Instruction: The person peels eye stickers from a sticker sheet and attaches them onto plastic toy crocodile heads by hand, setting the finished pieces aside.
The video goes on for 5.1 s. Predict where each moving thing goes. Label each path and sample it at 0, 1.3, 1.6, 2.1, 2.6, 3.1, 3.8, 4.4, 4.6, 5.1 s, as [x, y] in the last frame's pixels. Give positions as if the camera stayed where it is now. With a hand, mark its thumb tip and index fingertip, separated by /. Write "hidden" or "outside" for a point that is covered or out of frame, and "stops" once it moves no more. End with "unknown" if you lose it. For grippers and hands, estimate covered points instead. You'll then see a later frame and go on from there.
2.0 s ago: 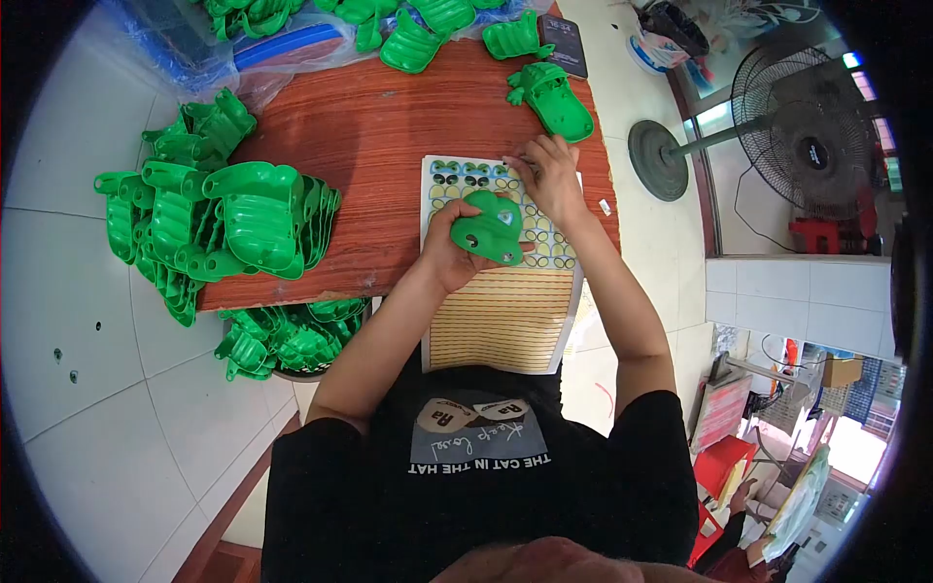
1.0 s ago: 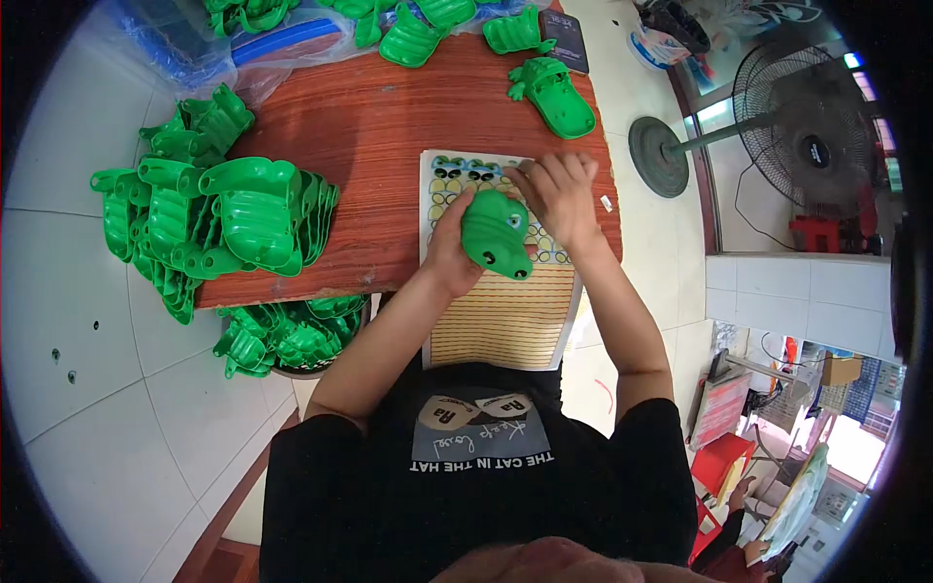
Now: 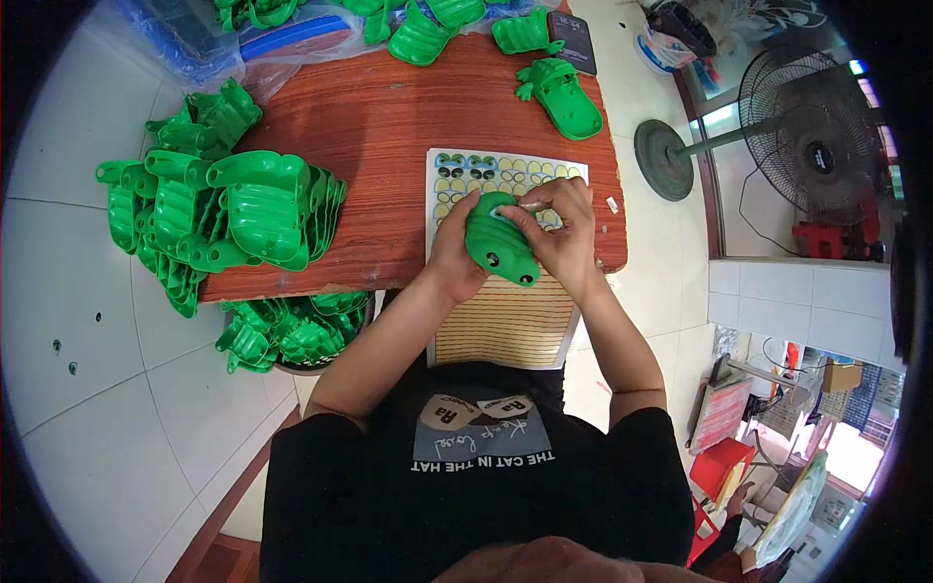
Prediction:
green plastic crocodile head: [500, 238] [315, 104] [311, 125] stops
green plastic crocodile head: [233, 109] [233, 109] [233, 109] [231, 95] [260, 49] [330, 3] [278, 115] stops
green plastic crocodile head: hidden hidden hidden hidden [214, 95] [214, 95] [214, 95] [214, 95] [215, 95] [226, 77]
left hand: [471, 191]/[512, 198] [522, 302]/[523, 288] [527, 296]/[528, 284] [536, 270]/[531, 271] [540, 274]/[535, 272] [538, 277]/[531, 273] [538, 281]/[531, 273] [536, 279]/[534, 274] [538, 277]/[537, 273] [535, 277]/[529, 272]
right hand: [506, 214]/[525, 207] [324, 132]/[309, 121] [257, 112]/[246, 95] [263, 105]/[251, 93] [271, 21]/[274, 26] outside [312, 55]/[327, 57] [240, 91]/[234, 82] [239, 100]/[232, 92] [243, 64]/[247, 64]

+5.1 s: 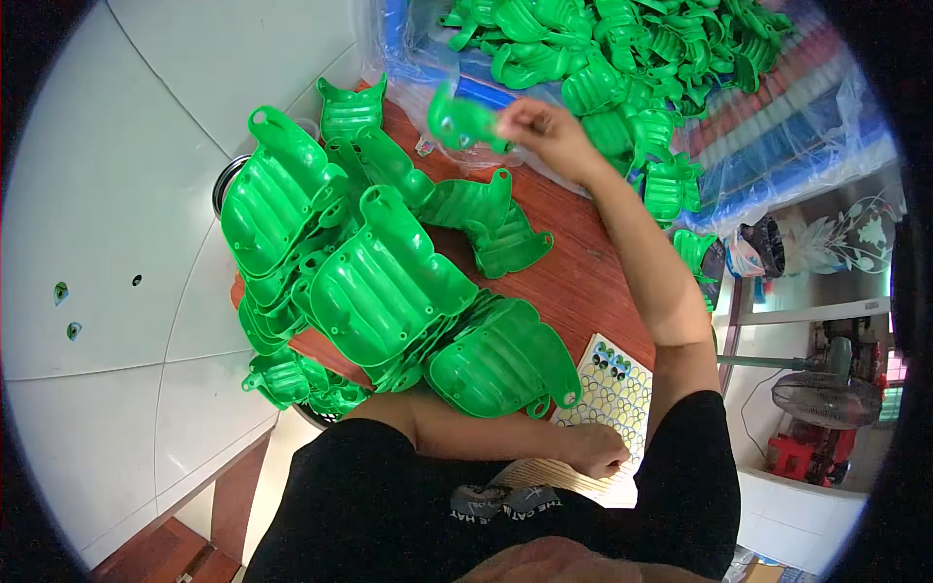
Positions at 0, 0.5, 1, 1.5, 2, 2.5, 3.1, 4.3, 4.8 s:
green plastic crocodile head: [464, 121] [456, 188] stops
green plastic crocodile head: [603, 175] [600, 177] [685, 215] [627, 445] [568, 406] [572, 409] stops
left hand: [615, 471]/[608, 463] [612, 473]/[603, 463] [608, 461]/[624, 452] [625, 504]/[648, 412] [593, 402]/[621, 386] [594, 398]/[619, 392] [585, 387]/[606, 379] stops
right hand: [498, 130]/[498, 130] [616, 190]/[609, 170] [705, 262]/[706, 261] [649, 473]/[638, 470] [645, 451]/[645, 442] [637, 380]/[644, 379] [632, 376]/[639, 377] [606, 454]/[622, 453] [646, 400]/[655, 401]

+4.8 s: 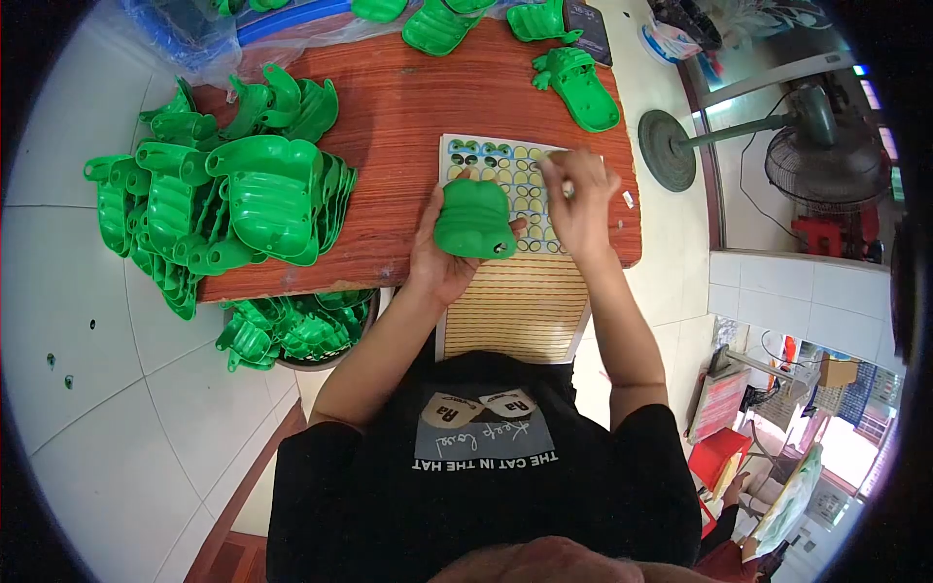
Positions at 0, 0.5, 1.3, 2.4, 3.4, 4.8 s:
right hand: [534, 172]/[547, 169] [502, 153]/[510, 151] [499, 155]/[505, 151] [493, 162]/[511, 154] [466, 236]/[486, 221] [509, 195]/[525, 189]

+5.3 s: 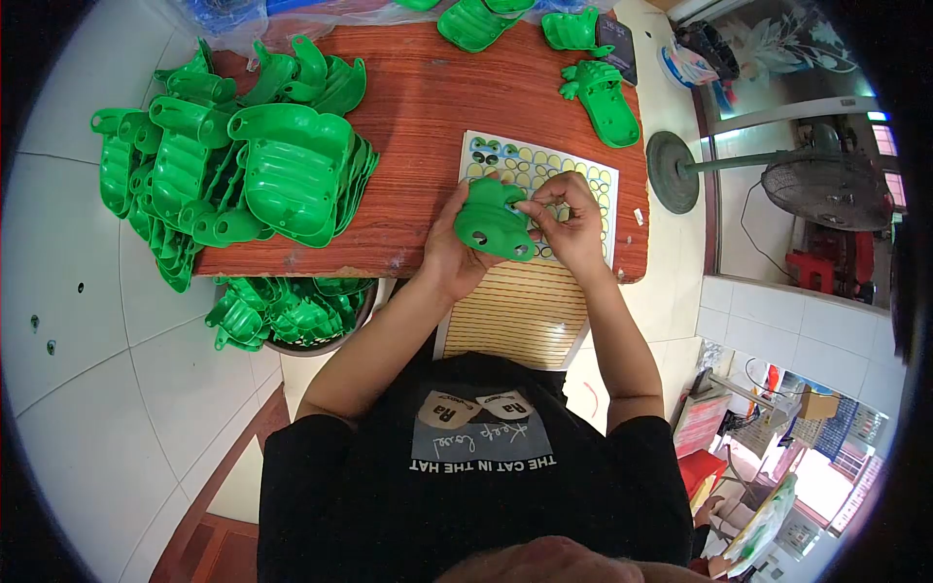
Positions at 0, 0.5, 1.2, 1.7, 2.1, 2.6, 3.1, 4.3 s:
left hand: [460, 182]/[502, 177] [460, 182]/[501, 178] [461, 180]/[505, 180] [461, 181]/[501, 175] [465, 184]/[507, 183] [459, 183]/[496, 183] [461, 184]/[498, 184] [436, 183]/[500, 171]
right hand: [520, 208]/[537, 203] [524, 187]/[551, 171] [521, 144]/[532, 142] [517, 144]/[533, 145] [512, 164]/[530, 161] [493, 197]/[512, 188] [491, 200]/[512, 188] [521, 209]/[520, 198]

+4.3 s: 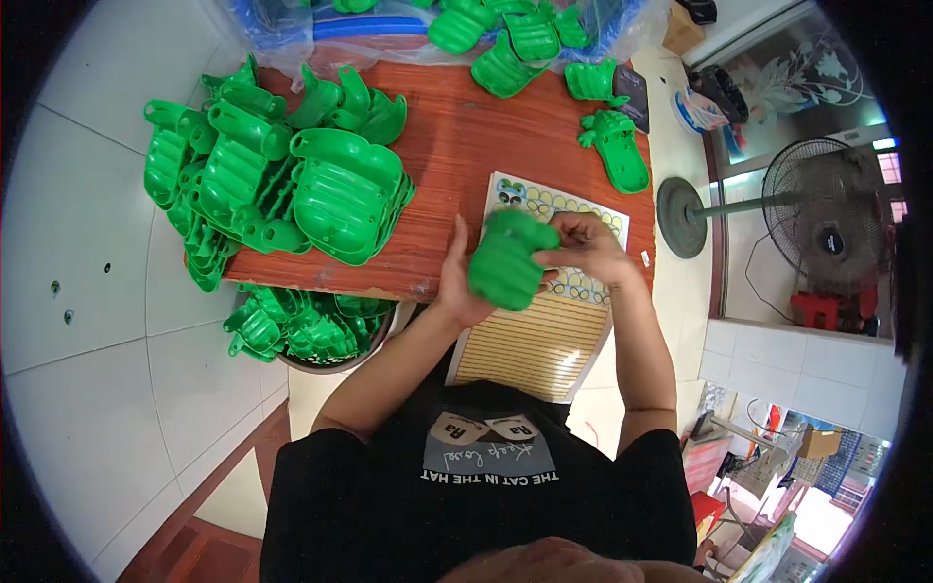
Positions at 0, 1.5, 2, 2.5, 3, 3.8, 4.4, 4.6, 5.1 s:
green plastic crocodile head: [510, 258] [332, 86] stops
green plastic crocodile head: [504, 70] [504, 70] [504, 70] [504, 70] [504, 70] [504, 70] [504, 70] [504, 70] [518, 158]
left hand: [466, 218]/[523, 211] [548, 276]/[557, 253] outside outside outside outside outside [494, 388]/[518, 361] [528, 343]/[542, 305]
right hand: [539, 246]/[539, 237] [581, 250]/[616, 234] [583, 251]/[614, 236] [583, 252]/[612, 235] [584, 252]/[618, 236] [584, 253]/[618, 237] [585, 208]/[611, 188] [532, 122]/[532, 109] [559, 158]/[547, 152]

